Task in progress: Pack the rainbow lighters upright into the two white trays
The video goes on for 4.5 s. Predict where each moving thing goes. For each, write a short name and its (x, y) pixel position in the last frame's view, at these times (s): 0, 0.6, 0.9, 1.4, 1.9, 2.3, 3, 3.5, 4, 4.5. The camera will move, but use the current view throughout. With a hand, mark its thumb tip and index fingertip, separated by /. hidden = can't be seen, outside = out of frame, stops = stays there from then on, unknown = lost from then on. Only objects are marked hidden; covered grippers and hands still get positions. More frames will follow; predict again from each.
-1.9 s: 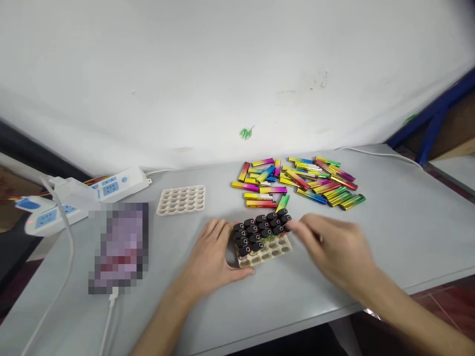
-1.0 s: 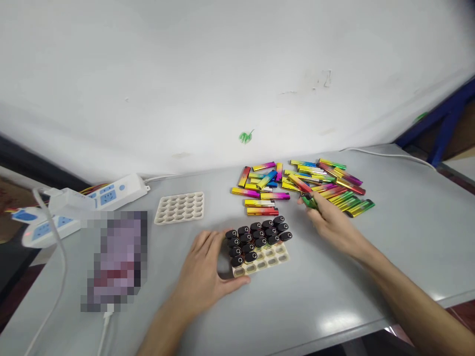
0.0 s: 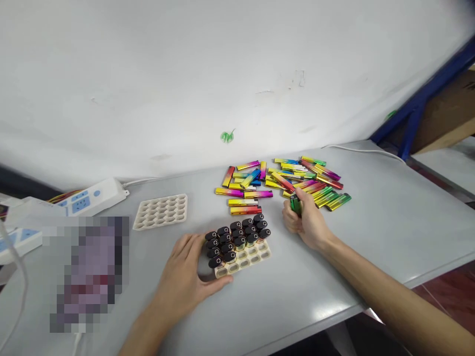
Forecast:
green and yellow lighter: (295, 204) (287, 203) (290, 202) (254, 252) (246, 253) (241, 251) stops
red and yellow lighter: (284, 182) (284, 182) (284, 182) (284, 182) (284, 182) (284, 182) (303, 193) (303, 201) (294, 200) (297, 205)
right hand: (293, 189)/(299, 217) (292, 189)/(283, 213) (286, 209)/(290, 207) (252, 266)/(251, 253) (245, 261)/(258, 263) (289, 192)/(296, 187) (304, 179)/(295, 188) (300, 185)/(294, 188) (294, 188)/(285, 197) (294, 189)/(302, 214)

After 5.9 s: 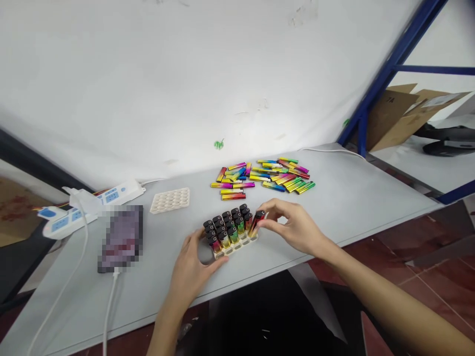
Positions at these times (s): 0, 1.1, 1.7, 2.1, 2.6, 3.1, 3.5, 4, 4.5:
red and yellow lighter: (255, 222) (257, 260) stops
blue and yellow lighter: hidden (279, 196) (321, 210) (315, 217) (320, 219) (343, 225) (344, 231) (348, 234) (333, 258)
right hand: (258, 221)/(257, 215) (278, 195)/(282, 185) (297, 194)/(301, 193) (290, 200)/(292, 192) (302, 190)/(298, 194) (301, 194)/(303, 196) (312, 186)/(309, 207) (314, 187)/(309, 208) unknown

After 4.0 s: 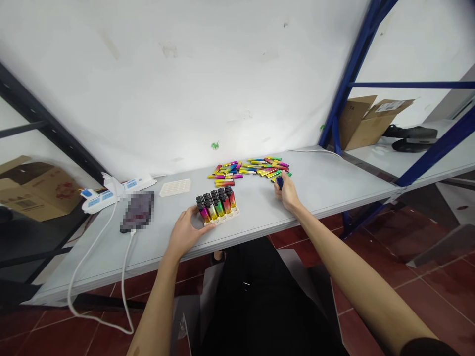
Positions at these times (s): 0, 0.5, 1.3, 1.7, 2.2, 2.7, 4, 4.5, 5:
blue and yellow lighter: (280, 182) (263, 190) (228, 205) (234, 202) stops
green and yellow lighter: hidden hidden (277, 177) (277, 177) (275, 181) (272, 183) (261, 186) (263, 185) (253, 190)
left hand: (214, 223)/(200, 207) (213, 223)/(200, 207) (214, 224)/(202, 208) (213, 224)/(201, 208) (214, 223)/(201, 207) (222, 218)/(209, 204) stops

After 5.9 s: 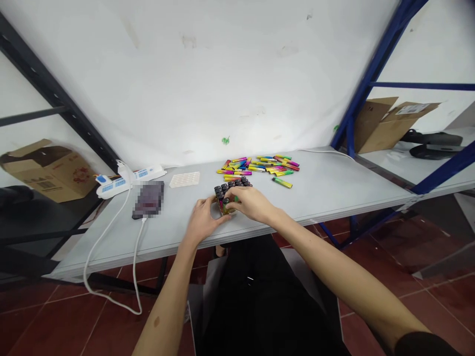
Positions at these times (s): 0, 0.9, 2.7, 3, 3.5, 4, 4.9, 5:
green and yellow lighter: (282, 182) (282, 182) (282, 182) (282, 182) (283, 182) (283, 181) (232, 203) (233, 204)
right hand: (230, 205)/(228, 202) (226, 206)/(224, 203) (283, 171)/(283, 189) (283, 174)/(283, 190) (284, 173)/(284, 190) (284, 174)/(276, 184) (237, 202)/(235, 201) (235, 201)/(239, 203)

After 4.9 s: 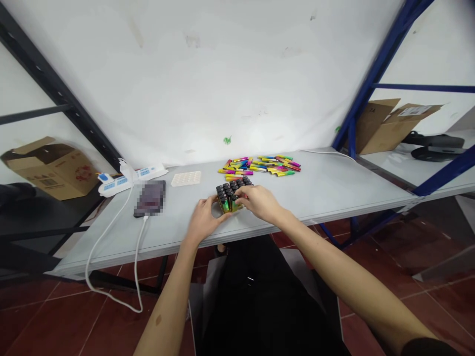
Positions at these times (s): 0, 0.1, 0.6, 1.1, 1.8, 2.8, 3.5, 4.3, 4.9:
green and yellow lighter: (286, 173) (286, 173) (288, 174) (285, 178) (287, 178) (290, 182) (271, 189) (242, 199) (241, 200)
right hand: (238, 201)/(237, 200) (237, 200)/(241, 203) (279, 177)/(285, 176) (282, 182)/(282, 175) (280, 177)/(281, 176) (290, 174)/(292, 190) (267, 184)/(267, 187) (245, 195)/(242, 191) (240, 187)/(243, 188)

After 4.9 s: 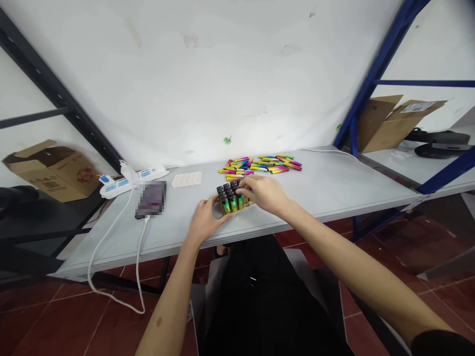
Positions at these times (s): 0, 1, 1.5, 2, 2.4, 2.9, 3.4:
white tray holding lighters: (237, 207) (227, 207) (235, 205) stops
red and yellow lighter: hidden (262, 179) (271, 181) (272, 182) (271, 182) (252, 191) (244, 197)
left hand: (230, 214)/(221, 198) (218, 215)/(210, 198) (226, 212)/(217, 197) stops
right hand: (240, 188)/(243, 188) (258, 175)/(263, 176) (273, 170)/(272, 186) (272, 169)/(272, 186) (272, 171)/(268, 187) (251, 191)/(251, 187) (244, 198)/(243, 189)

